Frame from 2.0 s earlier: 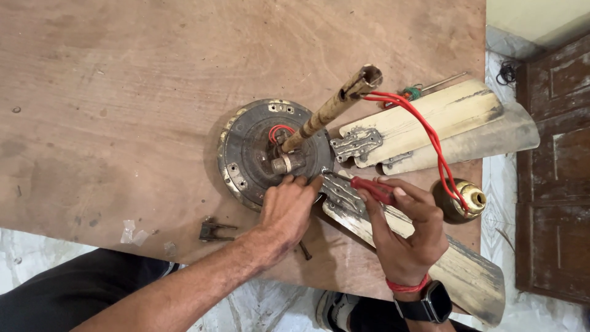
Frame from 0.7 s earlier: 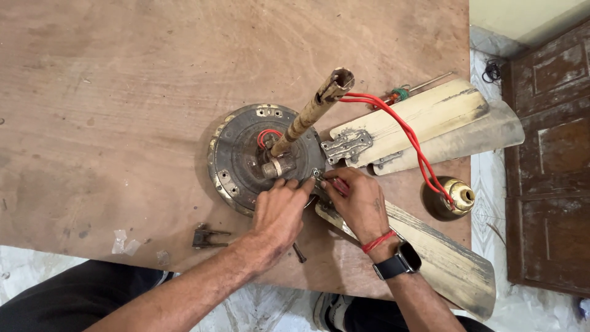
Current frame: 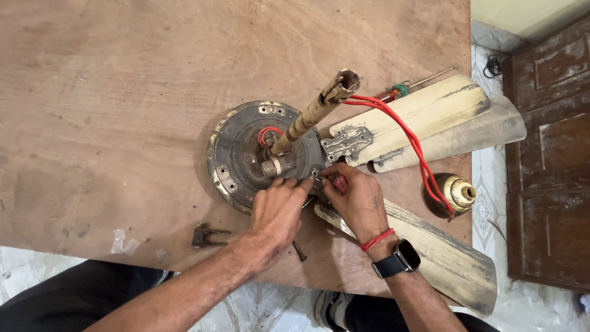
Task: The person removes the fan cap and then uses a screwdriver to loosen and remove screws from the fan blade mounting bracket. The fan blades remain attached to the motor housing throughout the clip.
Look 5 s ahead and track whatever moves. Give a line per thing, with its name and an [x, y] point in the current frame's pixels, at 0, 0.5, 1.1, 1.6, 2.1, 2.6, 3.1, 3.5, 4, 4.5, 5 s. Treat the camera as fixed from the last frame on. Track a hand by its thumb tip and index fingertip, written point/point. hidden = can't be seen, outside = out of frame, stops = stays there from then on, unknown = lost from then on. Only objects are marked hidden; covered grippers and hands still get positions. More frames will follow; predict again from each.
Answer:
right hand: [325, 183]/[327, 172] [327, 180]/[326, 171] [319, 194]/[327, 177] [320, 193]/[328, 177] [319, 196]/[327, 177] [327, 176]/[327, 164] [324, 174]/[322, 166] [321, 175]/[321, 167] [321, 177]/[321, 169] [314, 173]/[324, 175] [324, 167]/[327, 161]

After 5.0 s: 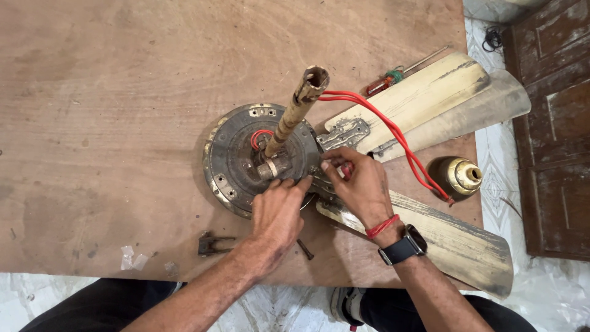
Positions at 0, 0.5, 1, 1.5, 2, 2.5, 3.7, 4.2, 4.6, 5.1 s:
red-handled screwdriver: [345, 170] [331, 179] [331, 176] [334, 175] [337, 175] [339, 182] [334, 187] stops
left hand: [284, 213]/[306, 175] [283, 213]/[303, 179] [283, 215]/[304, 180] [284, 214]/[304, 177] [283, 215]/[305, 176] [284, 215]/[305, 177] [293, 206]/[303, 175] stops
right hand: [322, 164]/[325, 158] [321, 178]/[312, 170] [318, 176]/[315, 167] [321, 172]/[319, 165] [325, 170]/[327, 163] [324, 182]/[328, 170] [319, 196]/[327, 171] stops

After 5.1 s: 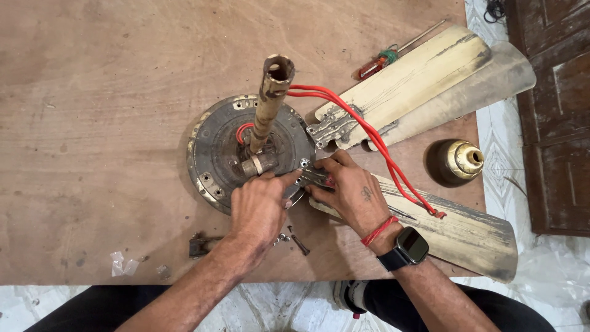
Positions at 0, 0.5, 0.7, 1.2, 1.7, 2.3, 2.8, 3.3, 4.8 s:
red-handled screwdriver: [327, 181] [327, 181] [327, 181] [334, 170] [327, 170] stops
right hand: [311, 191]/[317, 168] [310, 191]/[317, 167] [311, 191]/[318, 167] [319, 171]/[314, 160] [311, 168]/[308, 157] [308, 170]/[306, 159] [307, 169]/[306, 160] stops

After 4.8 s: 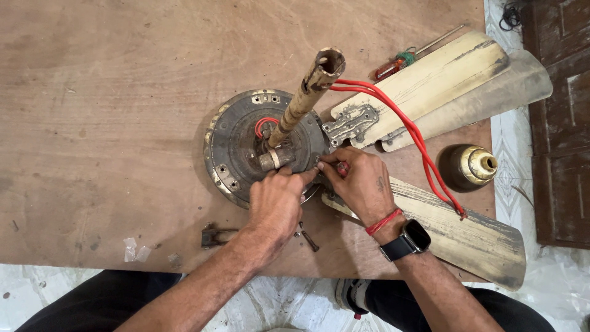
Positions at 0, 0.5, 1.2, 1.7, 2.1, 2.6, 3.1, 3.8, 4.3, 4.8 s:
red-handled screwdriver: [341, 168] [339, 169] [339, 168] [338, 169] [343, 169] [347, 184] [346, 186] [346, 185] [341, 185] [337, 184]
left hand: [287, 197]/[313, 170] [288, 198]/[312, 171] [288, 195]/[312, 171] [287, 195]/[312, 169] [290, 195]/[310, 171] [297, 188]/[309, 171] [304, 185]/[313, 175] [304, 187]/[309, 176] stops
right hand: [323, 164]/[326, 159] [324, 165]/[322, 156] [322, 162]/[325, 158] [323, 165]/[321, 155] [324, 165]/[325, 156] [323, 183]/[325, 173] [322, 185]/[323, 174] [326, 185]/[327, 174] [324, 185]/[326, 175] [321, 183]/[324, 174]

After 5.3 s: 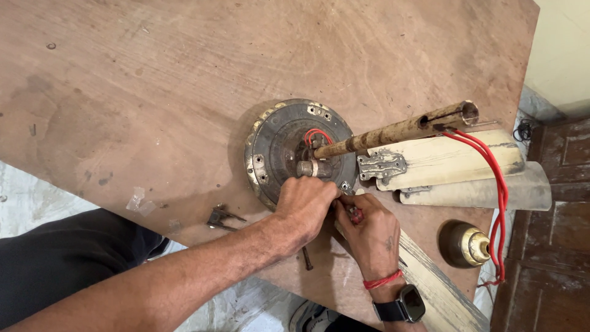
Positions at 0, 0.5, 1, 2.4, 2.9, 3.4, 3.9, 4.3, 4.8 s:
red-handled screwdriver: [353, 213] [356, 213] [355, 214] [379, 215] [399, 242] [382, 236] [368, 227] [368, 226] [372, 222]
left hand: [324, 204]/[327, 200] [326, 201]/[329, 200] [326, 200]/[331, 198] [324, 197]/[329, 194] stops
right hand: [339, 206]/[346, 200] [339, 202]/[346, 198] [339, 206]/[346, 196] [364, 222]/[364, 197] [389, 248]/[410, 231] [382, 246]/[404, 231] [376, 244]/[390, 234] [375, 242]/[387, 234] [374, 236]/[394, 207]

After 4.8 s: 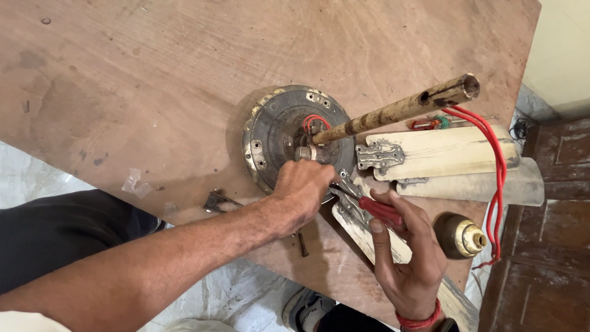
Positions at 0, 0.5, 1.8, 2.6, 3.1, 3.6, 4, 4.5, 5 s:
red-handled screwdriver: [372, 207] [380, 198] [385, 189] stops
left hand: [319, 184]/[327, 181] [315, 180]/[323, 182] [314, 197]/[334, 179] stops
right hand: [373, 220]/[394, 190] [382, 209]/[420, 200] [389, 200]/[412, 186] [400, 199]/[417, 189] [407, 197]/[420, 189] [405, 196]/[418, 194] [401, 196]/[417, 189] [402, 197]/[418, 190] [402, 197]/[421, 193]

